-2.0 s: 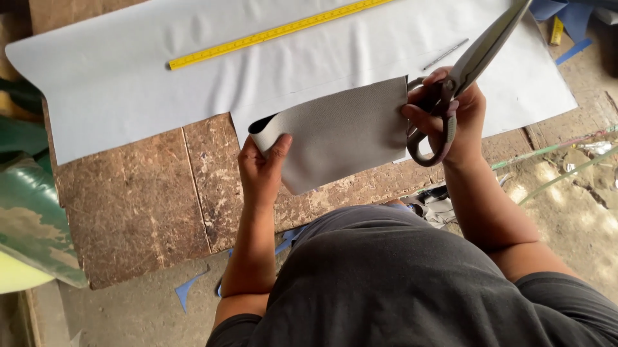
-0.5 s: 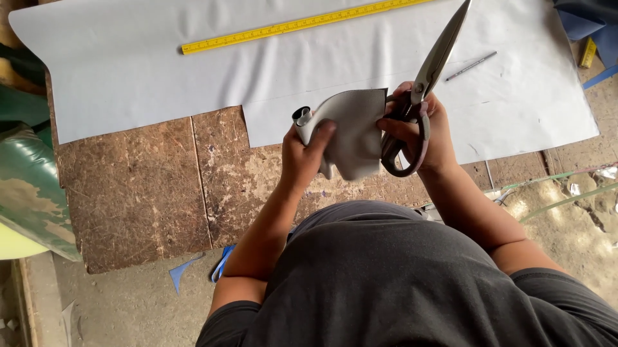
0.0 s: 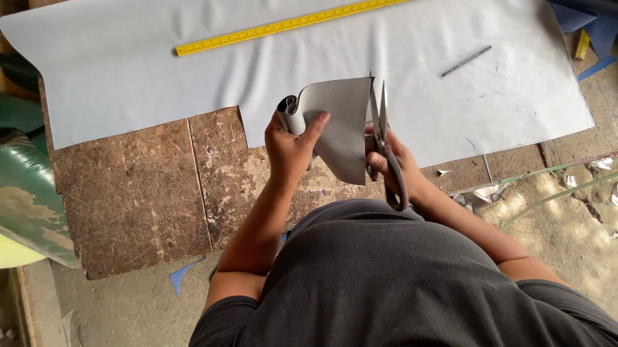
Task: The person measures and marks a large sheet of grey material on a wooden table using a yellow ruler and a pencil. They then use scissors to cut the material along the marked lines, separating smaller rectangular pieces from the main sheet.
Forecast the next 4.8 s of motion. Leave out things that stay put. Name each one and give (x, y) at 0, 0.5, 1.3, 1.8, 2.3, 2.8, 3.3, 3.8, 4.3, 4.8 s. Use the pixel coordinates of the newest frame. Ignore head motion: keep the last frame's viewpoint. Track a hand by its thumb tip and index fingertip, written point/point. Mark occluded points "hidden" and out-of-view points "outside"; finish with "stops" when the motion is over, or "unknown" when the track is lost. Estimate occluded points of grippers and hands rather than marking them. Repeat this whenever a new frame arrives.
large metal scissors: (382, 145) (382, 146) (385, 143) (388, 142) (396, 124) (408, 155) (393, 140) (394, 136) (388, 118) (385, 111)
folded grey material piece: (333, 123) (341, 130) (333, 140) (334, 148) (330, 147) (293, 25) stops
large grey material sheet: (299, 63) (299, 63) (299, 63) (299, 63) (299, 63) (299, 63) (335, 47) (330, 54) (322, 53) (320, 55)
left hand: (321, 117)/(303, 112) (330, 122)/(313, 116) (322, 124)/(310, 109) (329, 128)/(322, 109) (328, 122)/(323, 96) (362, 112)/(356, 93) (369, 120)/(372, 119) (372, 120)/(375, 118) stops
right hand: (367, 156)/(364, 133) (369, 156)/(363, 144) (369, 162)/(368, 146) (370, 166)/(372, 139) (378, 137)/(383, 130) (394, 144)/(395, 157) (381, 128)/(384, 144) (383, 123)/(385, 140) (373, 102)/(376, 120) (374, 95)/(378, 109)

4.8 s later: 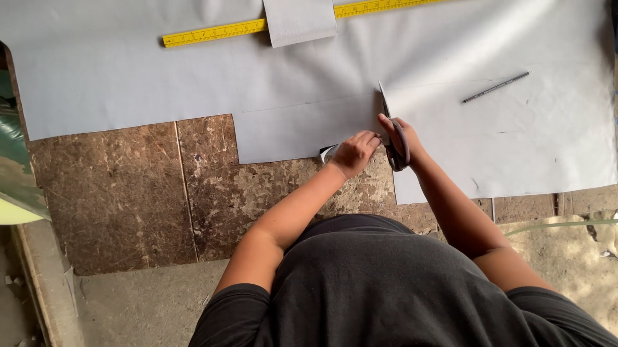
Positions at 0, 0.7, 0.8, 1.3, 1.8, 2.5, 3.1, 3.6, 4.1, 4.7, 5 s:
large metal scissors: (391, 130) (409, 95) (406, 93) (378, 99) (318, 107) (258, 104) (422, 124) (456, 170) (411, 168) (435, 146) (435, 144)
folded grey material piece: hidden hidden hidden (303, 134) (308, 136) (347, 166) (287, 149) (305, 140) (299, 145) (351, 187) (343, 193)
large grey material sheet: (323, 77) (321, 77) (319, 79) (319, 74) (312, 65) stops
left hand: (378, 144)/(377, 145) (382, 131)/(381, 114) (380, 133)/(380, 115) (386, 137)/(387, 119) (392, 149)/(395, 131) (303, 170)/(305, 154) (310, 147)/(286, 117) (285, 140)/(262, 143) (287, 151)/(268, 147) (322, 204)/(315, 175) (322, 209)/(318, 178)
right hand: (382, 112)/(385, 125) (403, 109)/(401, 102) (402, 111)/(402, 102) (372, 117)/(375, 108) (310, 124)/(316, 113) (255, 106)/(252, 112) (408, 126)/(415, 128) (442, 169)/(449, 167) (394, 175)/(405, 165) (402, 165)/(418, 132) (395, 166)/(416, 137)

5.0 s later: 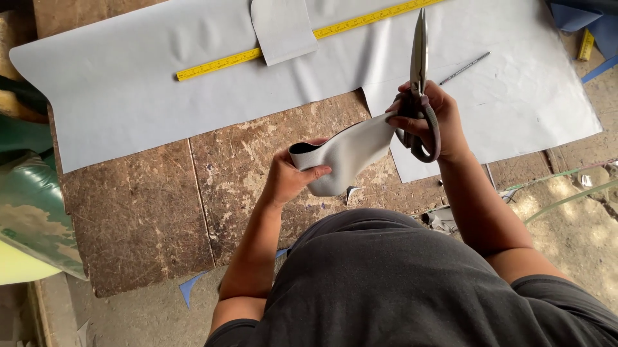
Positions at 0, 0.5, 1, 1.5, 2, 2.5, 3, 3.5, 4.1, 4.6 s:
large metal scissors: (418, 93) (421, 91) (422, 92) (425, 96) (410, 127) (389, 155) (396, 176) (400, 180) (412, 183) (470, 178)
folded grey material piece: (348, 154) (344, 153) (341, 151) (366, 138) (355, 143) (358, 143) (343, 164) (347, 186) (365, 189) (326, 2)
left hand: (331, 172)/(323, 144) (323, 147)/(308, 143) (306, 141)/(309, 135) (355, 137)/(353, 128) (352, 139)/(332, 129) (356, 137)/(331, 126) (342, 150)/(322, 128) (344, 173)/(329, 148) (359, 186)/(348, 153) (307, 38)/(276, 48)
right hand: (389, 121)/(401, 92) (383, 122)/(398, 89) (384, 127)/(400, 87) (385, 128)/(401, 92) (401, 136)/(395, 111) (377, 171)/(376, 148) (379, 192)/(381, 166) (382, 205)/(386, 172) (393, 206)/(405, 171) (458, 185)/(466, 175)

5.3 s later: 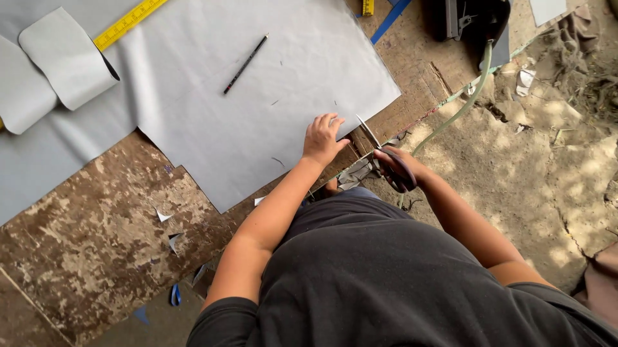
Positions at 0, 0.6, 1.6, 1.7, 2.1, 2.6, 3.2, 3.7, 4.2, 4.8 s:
large metal scissors: (383, 154) (371, 146) (348, 112) (347, 109) (341, 97) (332, 66) (305, 81) (283, 99) (239, 129) (197, 161)
folded grey material piece: hidden hidden hidden hidden hidden hidden hidden hidden (260, 159) (280, 170)
large grey material sheet: (164, 82) (171, 100) (168, 95) (165, 94) (161, 87) (160, 89) (173, 95) (177, 100) (186, 84) (186, 84)
left hand: (345, 140)/(341, 122) (342, 127)/(345, 129) (344, 128)/(340, 135) (343, 128)/(341, 134) (324, 110)/(324, 102) (326, 108)/(325, 94) (334, 110)/(333, 90) (340, 122)/(340, 102) (351, 136)/(354, 117) (384, 154)/(395, 145)
right hand: (372, 151)/(375, 161) (359, 140)/(363, 152) (332, 105)/(343, 117) (331, 104)/(343, 116) (326, 93)/(337, 105) (330, 84)/(329, 77) (306, 99)/(303, 90) (285, 117)/(285, 106) (235, 150)/(241, 135) (196, 182)/(202, 169)

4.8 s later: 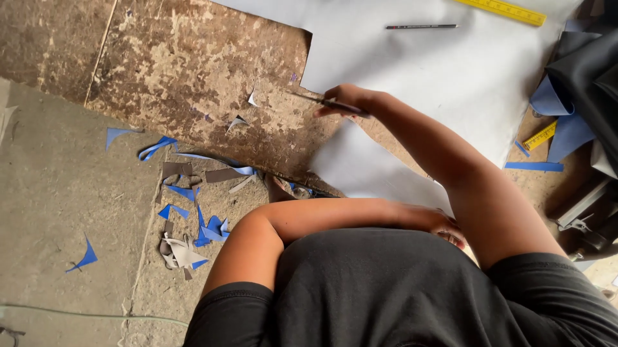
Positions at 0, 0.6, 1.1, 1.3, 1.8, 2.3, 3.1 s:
large metal scissors: (330, 103) (464, 75) (466, 136) (463, 171) (397, 146) (429, 98) (436, 94)
folded grey material piece: (372, 173) (294, 106) (347, 114) (341, 116) (332, 111) (335, 104) (339, 96)
left hand: (460, 248)/(473, 251) (232, 102)/(225, 101) (351, 107)/(331, 83) (314, 115)/(289, 84) (309, 98)/(311, 92) (302, 81)/(303, 73) (310, 68)/(316, 60)
right hand: (314, 114)/(323, 110) (447, 77)/(456, 85) (454, 133)/(454, 144) (455, 163)/(451, 175) (378, 144)/(393, 142) (395, 103)/(421, 89) (389, 109)/(418, 84)

